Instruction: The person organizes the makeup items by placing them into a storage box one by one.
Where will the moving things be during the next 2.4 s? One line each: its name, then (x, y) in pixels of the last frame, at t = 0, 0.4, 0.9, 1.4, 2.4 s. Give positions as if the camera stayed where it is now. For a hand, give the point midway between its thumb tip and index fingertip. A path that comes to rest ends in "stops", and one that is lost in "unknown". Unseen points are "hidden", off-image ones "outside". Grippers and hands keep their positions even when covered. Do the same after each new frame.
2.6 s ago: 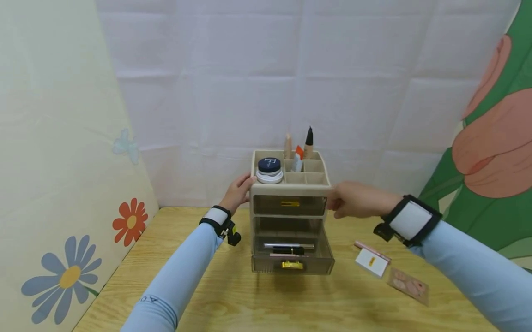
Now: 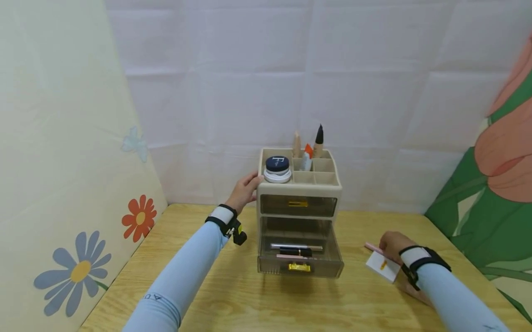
pink makeup tube: (380, 252) (380, 251) (388, 236) (387, 221) (310, 217)
right hand: (396, 254) (395, 253) (404, 240) (400, 228) (325, 222)

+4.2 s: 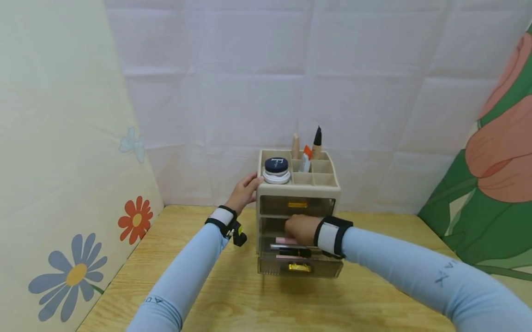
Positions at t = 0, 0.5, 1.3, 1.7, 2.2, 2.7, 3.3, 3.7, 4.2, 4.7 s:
translucent drawer with gold handle: (299, 257) (299, 257) (299, 257) (299, 256) (299, 256) (299, 249) (297, 236) (295, 229) stops
right hand: (307, 243) (309, 238) (310, 267) (309, 271) (309, 270) (309, 260) (307, 240) (304, 232) (304, 228) (305, 245)

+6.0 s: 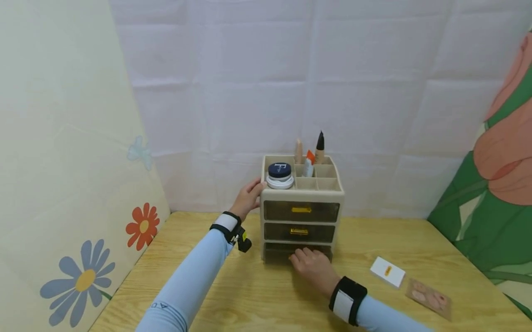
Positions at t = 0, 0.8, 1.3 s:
translucent drawer with gold handle: (298, 254) (300, 274) (301, 278)
right hand: (306, 258) (311, 287) (314, 293)

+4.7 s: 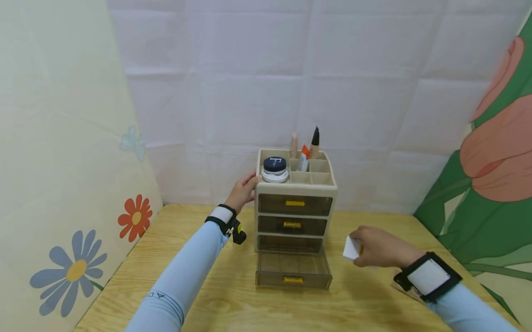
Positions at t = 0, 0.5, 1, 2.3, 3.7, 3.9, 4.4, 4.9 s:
white compact with gold label: (356, 249) (314, 248) (287, 253) (268, 262) (272, 262) stops
right hand: (362, 252) (319, 250) (292, 254) (280, 268) (351, 247) (371, 248) (402, 269) (413, 286)

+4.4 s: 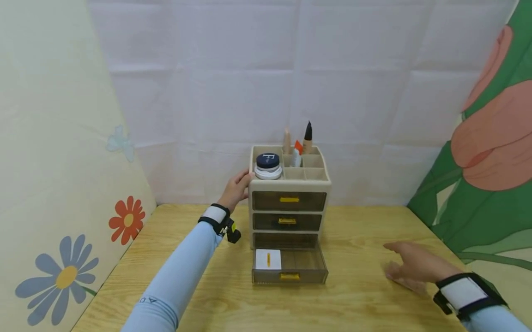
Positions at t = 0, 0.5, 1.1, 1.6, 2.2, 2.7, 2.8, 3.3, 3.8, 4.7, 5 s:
tan eyeshadow palette: (407, 280) (402, 276) (400, 275) (379, 255) (320, 239) (298, 247) (297, 247) (297, 259) stops
right hand: (397, 261) (407, 277) (407, 279) (384, 259) (328, 243) (306, 250) (305, 251) (307, 263) (306, 265) (303, 249) (304, 258)

